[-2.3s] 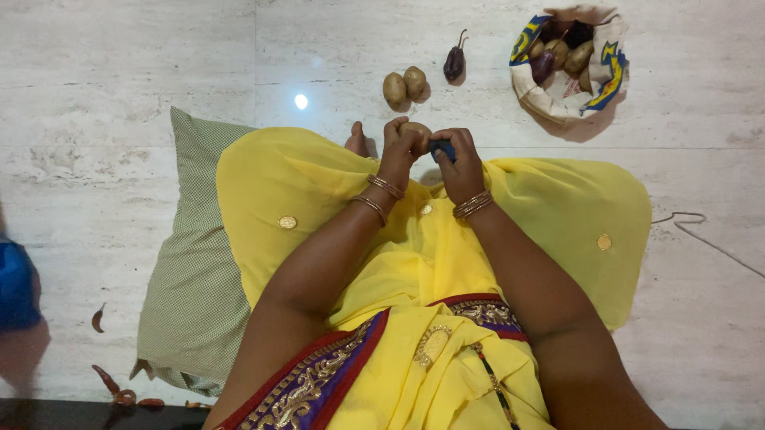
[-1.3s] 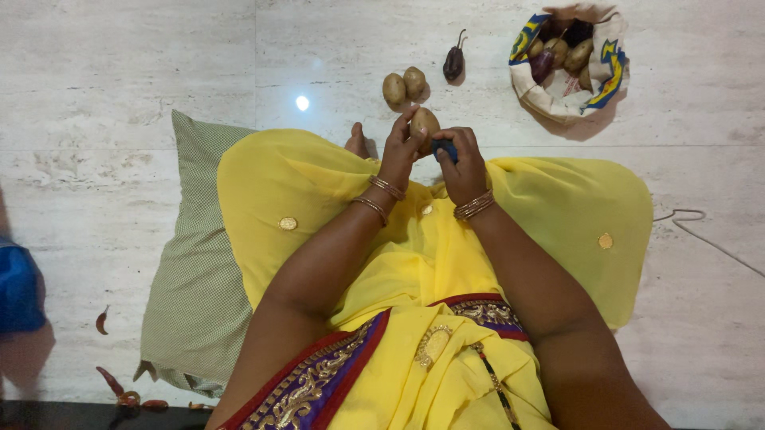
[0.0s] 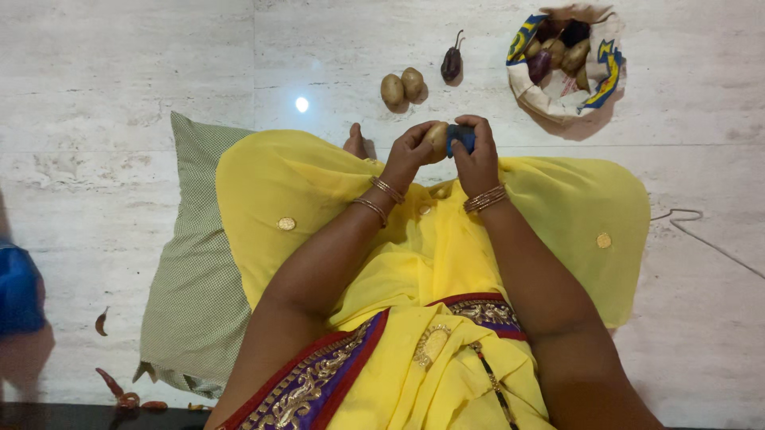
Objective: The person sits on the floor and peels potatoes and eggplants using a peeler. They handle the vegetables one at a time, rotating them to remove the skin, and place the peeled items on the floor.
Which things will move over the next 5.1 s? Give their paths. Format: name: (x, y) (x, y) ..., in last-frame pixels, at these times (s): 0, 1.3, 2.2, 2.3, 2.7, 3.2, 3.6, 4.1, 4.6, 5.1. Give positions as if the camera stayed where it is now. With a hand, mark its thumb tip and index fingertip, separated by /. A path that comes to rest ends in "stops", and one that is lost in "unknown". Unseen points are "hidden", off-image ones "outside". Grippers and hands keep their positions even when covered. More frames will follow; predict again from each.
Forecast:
brown potato: (436, 140) (420, 137) (415, 141) (413, 142) (419, 145) (423, 144) (401, 95) (402, 50) (410, 52) (404, 62)
small blue cloth: (460, 140) (442, 148) (438, 152) (436, 151) (442, 150) (445, 154) (450, 152) (451, 155) (446, 150) (639, 107)
left hand: (431, 141)/(438, 125) (420, 135)/(423, 125) (413, 130)/(415, 130) (415, 130)/(416, 130) (418, 132)/(422, 135) (430, 141)/(421, 138) (414, 103)/(396, 93) (413, 63)/(399, 47) (431, 60)/(404, 33) (512, 110)/(506, 90)
right hand: (455, 141)/(460, 121) (440, 154)/(439, 138) (433, 153)/(435, 140) (430, 154)/(432, 141) (435, 148)/(437, 137) (440, 145)/(440, 139) (451, 140)/(450, 134) (451, 144)/(450, 140) (447, 139)/(444, 135) (674, 103)/(657, 91)

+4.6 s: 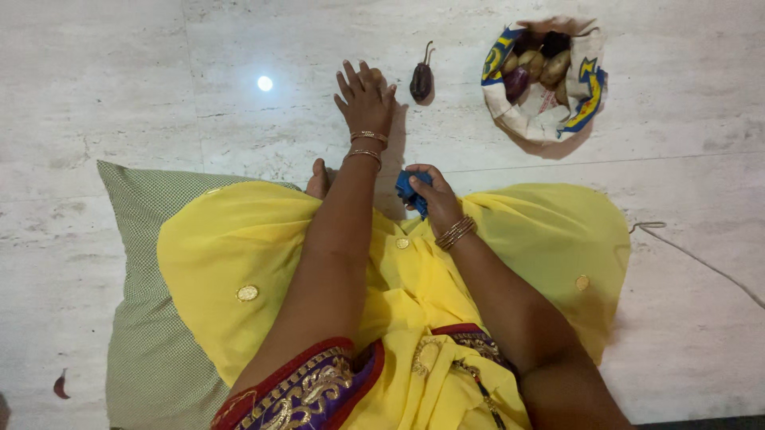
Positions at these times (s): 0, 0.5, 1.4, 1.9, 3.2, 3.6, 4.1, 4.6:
small blue cloth: (412, 189) (607, 151) (562, 152) (526, 156) (436, 196) (441, 185) (433, 183) (444, 180)
purple eggplant with long stem: (515, 84) (515, 84) (493, 103) (382, 142) (406, 193) (401, 184) (401, 186) (408, 188)
left hand: (393, 86)/(362, 60) (480, 140)/(473, 119) (502, 120)/(508, 103) (382, 135)/(379, 124) (420, 212)/(420, 175) (412, 199)/(407, 169) (412, 198)/(410, 166) (417, 206)/(417, 173)
right hand: (412, 178)/(410, 171) (641, 149)/(625, 134) (583, 148)/(580, 136) (520, 159)/(544, 134) (437, 197)/(432, 187) (441, 191)/(439, 177) (434, 191)/(428, 179) (443, 186)/(438, 173)

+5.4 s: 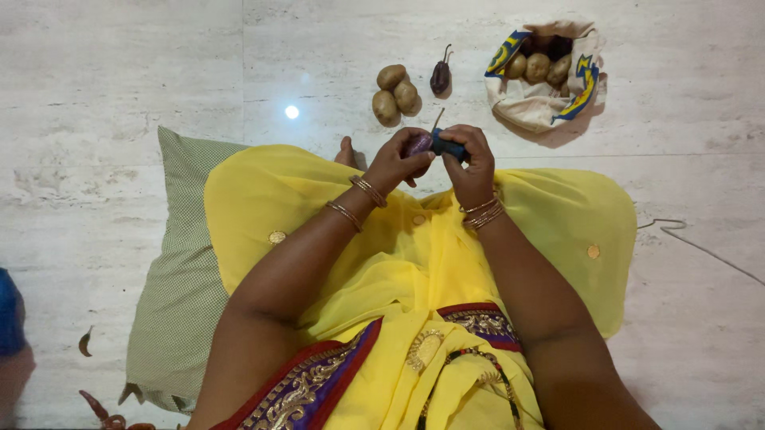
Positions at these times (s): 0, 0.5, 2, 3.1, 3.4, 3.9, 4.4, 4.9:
left hand: (431, 155)/(427, 137) (433, 166)/(428, 146) (429, 166)/(434, 140) (421, 152)/(418, 130) (415, 141)/(416, 128) (415, 143)/(414, 129) (420, 148)/(411, 129) (421, 155)/(414, 118)

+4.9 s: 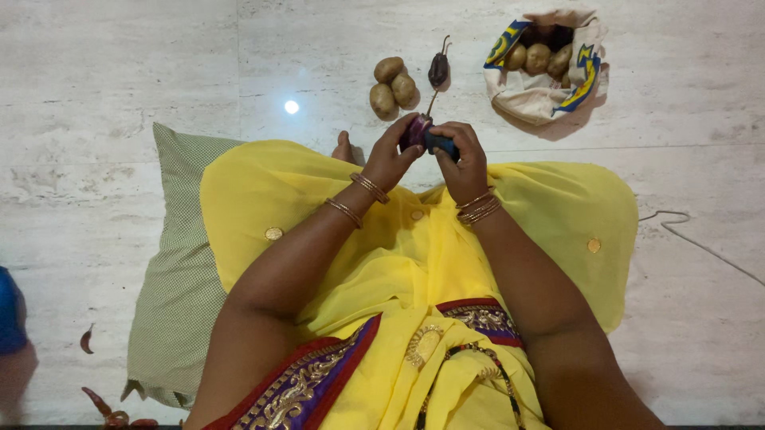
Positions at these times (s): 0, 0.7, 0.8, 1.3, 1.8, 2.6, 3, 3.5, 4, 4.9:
left hand: (422, 150)/(414, 113) (427, 161)/(418, 126) (424, 159)/(416, 124) (422, 155)/(410, 121) (421, 150)/(413, 123) (417, 147)/(410, 122) (419, 154)/(411, 126) stops

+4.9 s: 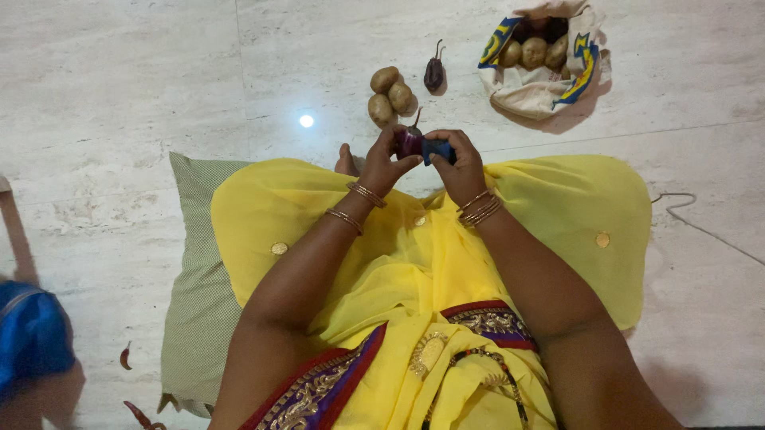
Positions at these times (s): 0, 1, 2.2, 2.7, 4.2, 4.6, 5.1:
small blue cloth: (438, 150) (439, 148) (431, 152) (428, 151) (447, 201) (443, 204) (437, 208)
purple eggplant with long stem: (408, 143) (412, 150) (409, 155) (412, 152) (444, 172) (444, 174) (397, 156)
left hand: (421, 160)/(408, 131) (422, 169)/(417, 136) (415, 169)/(414, 135) (421, 162)/(414, 135) (440, 168)/(439, 156) (440, 163)/(437, 157) (394, 145)/(390, 144)
right hand: (432, 158)/(430, 138) (434, 155)/(433, 137) (429, 159)/(424, 141) (431, 157)/(423, 139) (433, 176)/(432, 154) (412, 192)/(403, 180) (441, 212)/(437, 202)

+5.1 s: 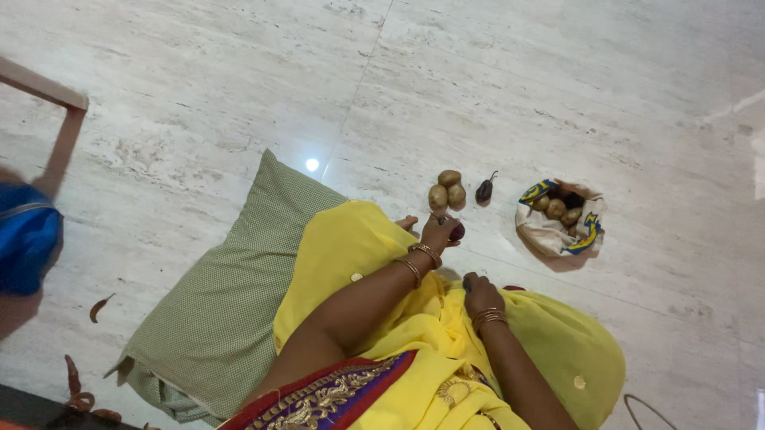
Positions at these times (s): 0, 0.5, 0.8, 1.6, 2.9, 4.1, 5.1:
small blue cloth: (467, 283) (474, 257) (478, 240) (477, 235) (477, 238) (472, 243) (492, 245)
purple eggplant with long stem: (453, 229) (450, 238) (450, 230) (461, 220) (459, 222) (452, 223) (466, 243)
left hand: (456, 220)/(450, 218) (458, 228)/(448, 226) (456, 221)/(451, 217) (461, 219)/(454, 208) (460, 220)/(458, 213) (457, 225)/(453, 216) (469, 238)/(469, 236)
right hand: (470, 287)/(468, 278) (449, 274)/(454, 275) (471, 236)/(477, 228) (475, 240)/(476, 226) (479, 242)/(479, 230) (475, 248)/(475, 233) (489, 247)/(493, 235)

